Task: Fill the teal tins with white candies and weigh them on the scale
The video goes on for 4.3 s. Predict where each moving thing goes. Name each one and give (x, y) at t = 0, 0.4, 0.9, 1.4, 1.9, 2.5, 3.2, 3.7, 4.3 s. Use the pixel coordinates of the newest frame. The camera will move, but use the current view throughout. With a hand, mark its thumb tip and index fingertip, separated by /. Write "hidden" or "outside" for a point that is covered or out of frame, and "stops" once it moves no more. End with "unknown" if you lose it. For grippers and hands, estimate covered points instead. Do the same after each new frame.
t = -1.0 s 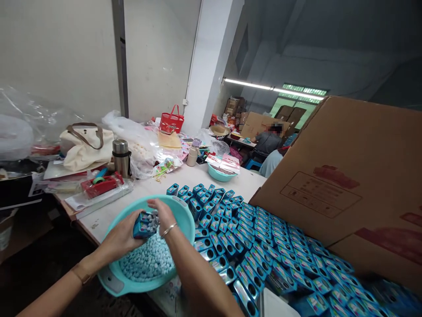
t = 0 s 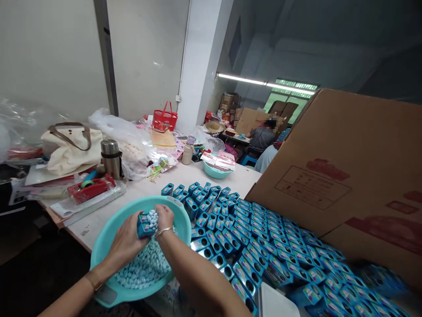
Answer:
teal candy tin: (144, 230) (144, 226) (141, 226) (140, 225) (142, 229) (125, 250) (116, 256) (144, 237) (141, 237)
teal candy tin: (144, 218) (144, 215) (141, 216) (141, 215) (145, 216) (132, 233) (126, 237) (145, 225) (145, 224)
left hand: (144, 236)/(142, 214) (143, 232)/(143, 211) (144, 228)/(141, 209) (145, 227)/(142, 207) (152, 232)/(145, 211) (136, 253)/(131, 224) (129, 262)/(126, 228) (147, 242)/(142, 220) (149, 245)/(143, 219)
right hand: (156, 207)/(155, 208) (157, 201)/(150, 205) (154, 199)/(144, 203) (155, 196)/(146, 199) (162, 199)/(150, 204) (152, 221)/(148, 215) (146, 243)/(146, 241) (165, 209)/(167, 208) (160, 204)/(153, 207)

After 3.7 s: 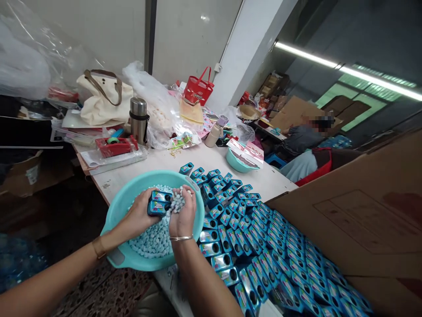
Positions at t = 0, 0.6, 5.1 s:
teal candy tin: (158, 209) (156, 209) outside
teal candy tin: (161, 197) (162, 199) outside
left hand: (160, 214)/(159, 191) (162, 220)/(160, 191) outside
right hand: (184, 189)/(186, 188) (181, 183)/(173, 183) unknown

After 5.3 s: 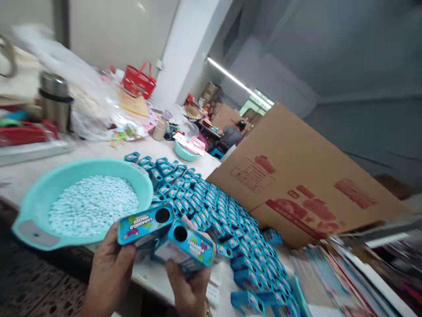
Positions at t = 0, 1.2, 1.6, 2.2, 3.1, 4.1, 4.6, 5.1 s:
teal candy tin: (146, 225) (28, 166) (89, 190) (100, 198) (96, 181) (75, 178) (51, 166) (104, 184)
teal candy tin: (187, 247) (45, 180) (85, 201) (98, 208) (95, 193) (74, 190) (54, 181) (103, 195)
left hand: (135, 236)/(132, 218) (43, 169)/(32, 166) (82, 206)/(94, 186) (90, 211)/(99, 199) (102, 194)/(99, 176) (83, 194)/(71, 173) (69, 179)/(49, 162) (104, 198)/(103, 180)
right hand: (166, 255)/(190, 224) (55, 235)/(54, 228) (110, 204)/(117, 193) unknown

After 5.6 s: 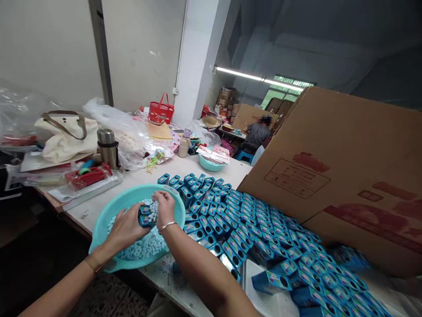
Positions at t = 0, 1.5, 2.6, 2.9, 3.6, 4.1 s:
teal candy tin: (146, 210) (132, 208) (117, 206) (128, 204) (146, 211) (147, 214)
teal candy tin: (146, 220) (128, 221) (117, 219) (129, 214) (146, 221) (145, 225)
handful of white candies: hidden hidden (133, 245) (157, 215) (152, 211) hidden
left hand: (148, 222)/(146, 204) (135, 227)/(132, 204) (126, 220)/(114, 203) (133, 218)/(126, 200) (147, 224)/(145, 204) (144, 230)/(146, 208)
right hand: (157, 192)/(156, 193) (155, 195)/(151, 198) (121, 237)/(127, 234) (153, 200)/(151, 208) (155, 193)/(154, 192) (155, 197)/(154, 196)

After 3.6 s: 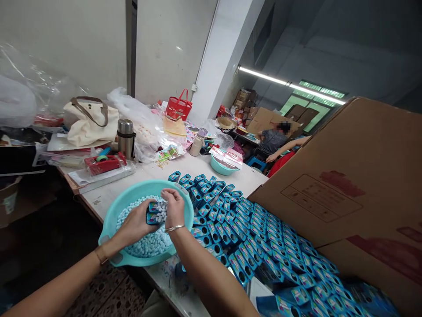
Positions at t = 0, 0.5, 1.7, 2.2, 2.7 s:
teal candy tin: (156, 208) (156, 211) (145, 214) (189, 264) outside
teal candy tin: (154, 218) (153, 223) (138, 230) (181, 284) outside
left hand: (156, 222)/(156, 201) (152, 228)/(156, 205) (140, 239)/(146, 205) unknown
right hand: (168, 191)/(167, 190) (166, 195)/(165, 194) (188, 198)/(176, 198) (222, 228)/(209, 224) outside

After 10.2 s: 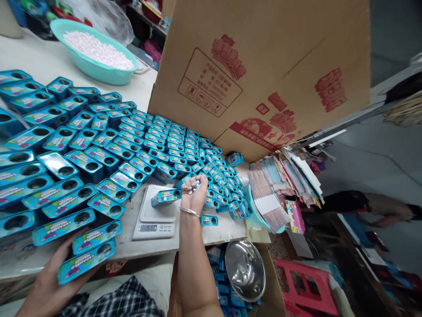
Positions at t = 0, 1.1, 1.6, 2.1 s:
teal candy tin: (97, 237) (96, 237) (103, 237) (114, 236)
handful of white candies: (194, 186) (212, 186) (217, 210) (203, 214)
right hand: (205, 173)/(198, 181) (217, 173)/(214, 183) (222, 199)/(220, 205) (208, 203)/(206, 208)

